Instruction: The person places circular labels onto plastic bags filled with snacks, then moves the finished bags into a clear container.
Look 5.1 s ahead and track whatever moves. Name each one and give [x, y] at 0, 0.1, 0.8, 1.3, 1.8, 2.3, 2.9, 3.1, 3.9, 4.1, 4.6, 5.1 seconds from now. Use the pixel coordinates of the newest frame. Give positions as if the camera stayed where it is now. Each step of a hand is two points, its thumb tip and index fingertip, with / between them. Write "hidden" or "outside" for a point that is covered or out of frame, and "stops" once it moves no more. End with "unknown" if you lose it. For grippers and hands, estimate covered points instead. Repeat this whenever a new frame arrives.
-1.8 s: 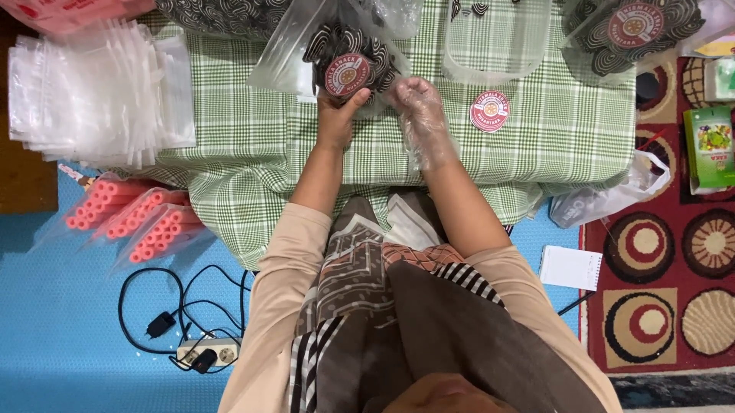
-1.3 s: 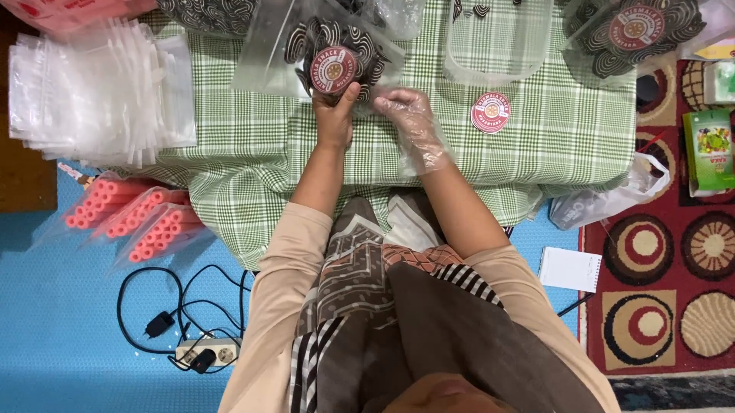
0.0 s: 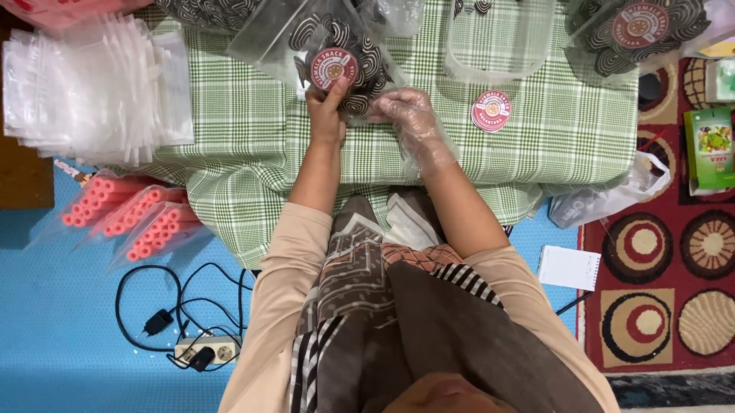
small clear snack bag with round red label: [327, 52] [327, 52] [334, 53] [336, 48] [335, 50] [380, 83] [393, 92] [392, 95] [643, 71] [686, 58] [644, 53] [638, 57]
left hand: [351, 74]/[337, 64] [341, 76]/[334, 68] [349, 80]/[341, 67] [363, 84]/[344, 63] [366, 89]/[344, 64] [382, 116]/[375, 81] [390, 128]/[372, 73] [381, 130]/[372, 86] [330, 101]/[333, 88] [330, 99]/[333, 86] [335, 102]/[337, 90] [336, 102]/[337, 91]
right hand: [378, 98]/[380, 101] [375, 104]/[375, 103] [392, 84]/[397, 87] [372, 103]/[379, 97] [394, 86]/[402, 88] [420, 88]/[427, 83] [394, 117]/[405, 72] [391, 118]/[403, 73] [605, 99]/[607, 84] [655, 83]/[707, 72] [622, 78]/[656, 53] [600, 93]/[654, 74]

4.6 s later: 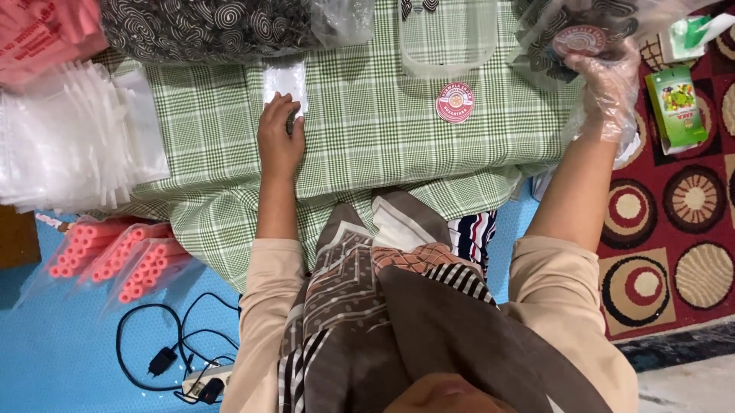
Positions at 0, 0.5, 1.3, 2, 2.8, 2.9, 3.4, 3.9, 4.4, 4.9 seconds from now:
left hand: [300, 117]/[299, 106] [300, 118]/[300, 106] [301, 117]/[300, 106] [294, 115]/[297, 106] [203, 57]/[176, 65] [208, 53]/[173, 60] [216, 48]/[184, 44] [220, 45]/[191, 38] [219, 50]/[191, 40] [212, 58]/[186, 42]
right hand: [568, 55]/[596, 27] [553, 72]/[600, 46] [551, 78]/[586, 59] [597, 78]/[607, 88] [377, 11]/outside outside [284, 32]/outside [296, 47]/outside [242, 21]/outside [306, 55]/[249, 40]

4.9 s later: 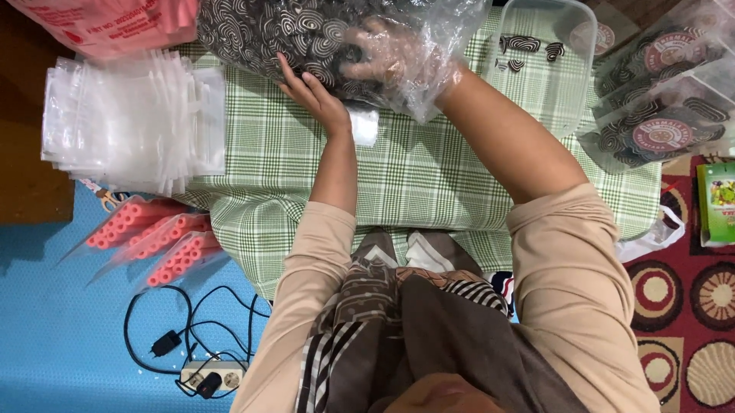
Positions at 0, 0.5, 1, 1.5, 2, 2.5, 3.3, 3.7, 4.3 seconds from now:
handful of black-and-white spiral snacks: hidden hidden hidden hidden hidden hidden hidden [484, 67] [527, 105]
left hand: [302, 77]/[280, 57] [302, 76]/[280, 59] [302, 76]/[280, 58] [304, 75]/[280, 59] [305, 73]/[281, 59] [315, 69]/[284, 54] [317, 69]/[285, 56] [309, 73]/[284, 57] [309, 73]/[285, 59]
right hand: [387, 89]/[339, 66] [349, 61]/[357, 27] [374, 81]/[354, 47] [389, 30]/[402, 12] [430, 18]/[431, 23] [408, 63]/[398, 24] [417, 38]/[423, 33] [461, 57]/[492, 32] [509, 117]/[521, 82]

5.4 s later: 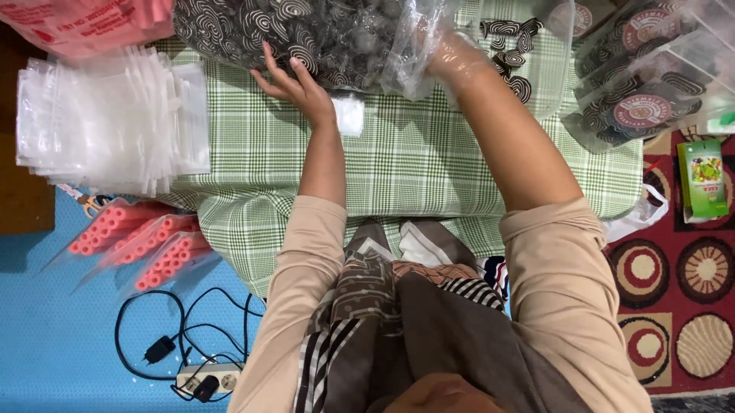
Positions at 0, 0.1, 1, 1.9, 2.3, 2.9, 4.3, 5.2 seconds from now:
handful of black-and-white spiral snacks: hidden hidden hidden hidden [445, 57] [523, 72] hidden hidden
right hand: [400, 75]/[399, 14] [396, 73]/[388, 14] [354, 45]/[347, 48] [388, 30]/[378, 3] [431, 51]/[435, 38] [508, 64]/[504, 38] [372, 76]/[387, 1] [368, 85]/[335, 19]

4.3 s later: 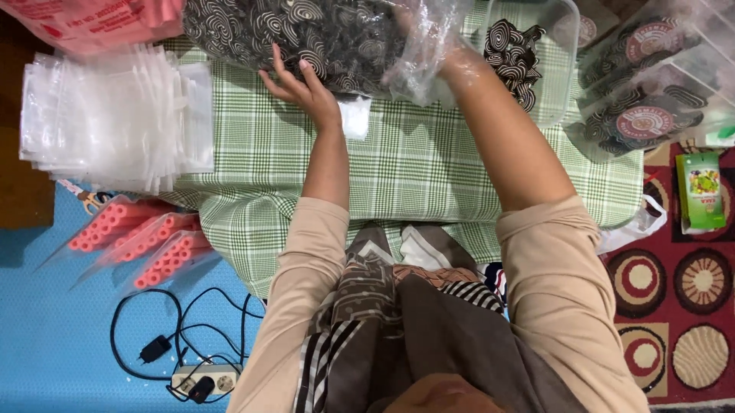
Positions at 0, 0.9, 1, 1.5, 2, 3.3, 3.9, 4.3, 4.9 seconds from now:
handful of black-and-white spiral snacks: hidden hidden hidden [367, 64] [364, 66] [468, 66] [530, 87] hidden hidden
right hand: [383, 78]/[400, 3] [378, 86]/[348, 20] [376, 76]/[352, 30] [378, 75]/[347, 39] [373, 85]/[342, 49] [443, 49]/[451, 34] [509, 73]/[537, 45] [540, 57]/[518, 55] [377, 73]/[377, 23]

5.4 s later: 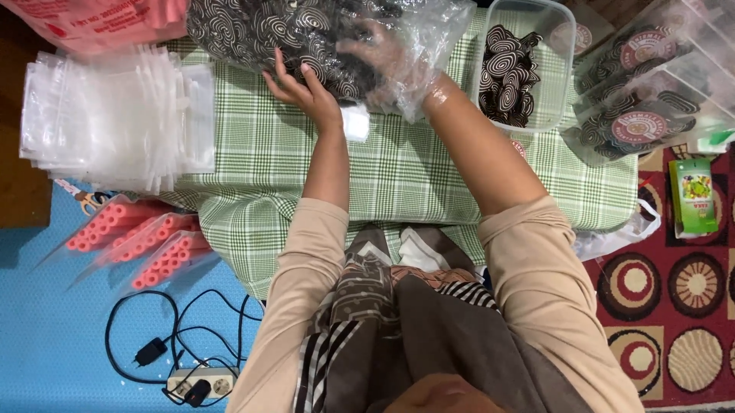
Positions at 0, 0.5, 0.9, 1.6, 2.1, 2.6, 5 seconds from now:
handful of black-and-white spiral snacks: hidden hidden hidden [372, 62] [398, 58] [455, 73] hidden
right hand: [336, 48]/[358, 20] [375, 88]/[354, 52] [365, 99]/[346, 56] [365, 74]/[359, 48] [386, 38]/[385, 24] [443, 50]/[464, 27] [452, 35]/[411, 43]

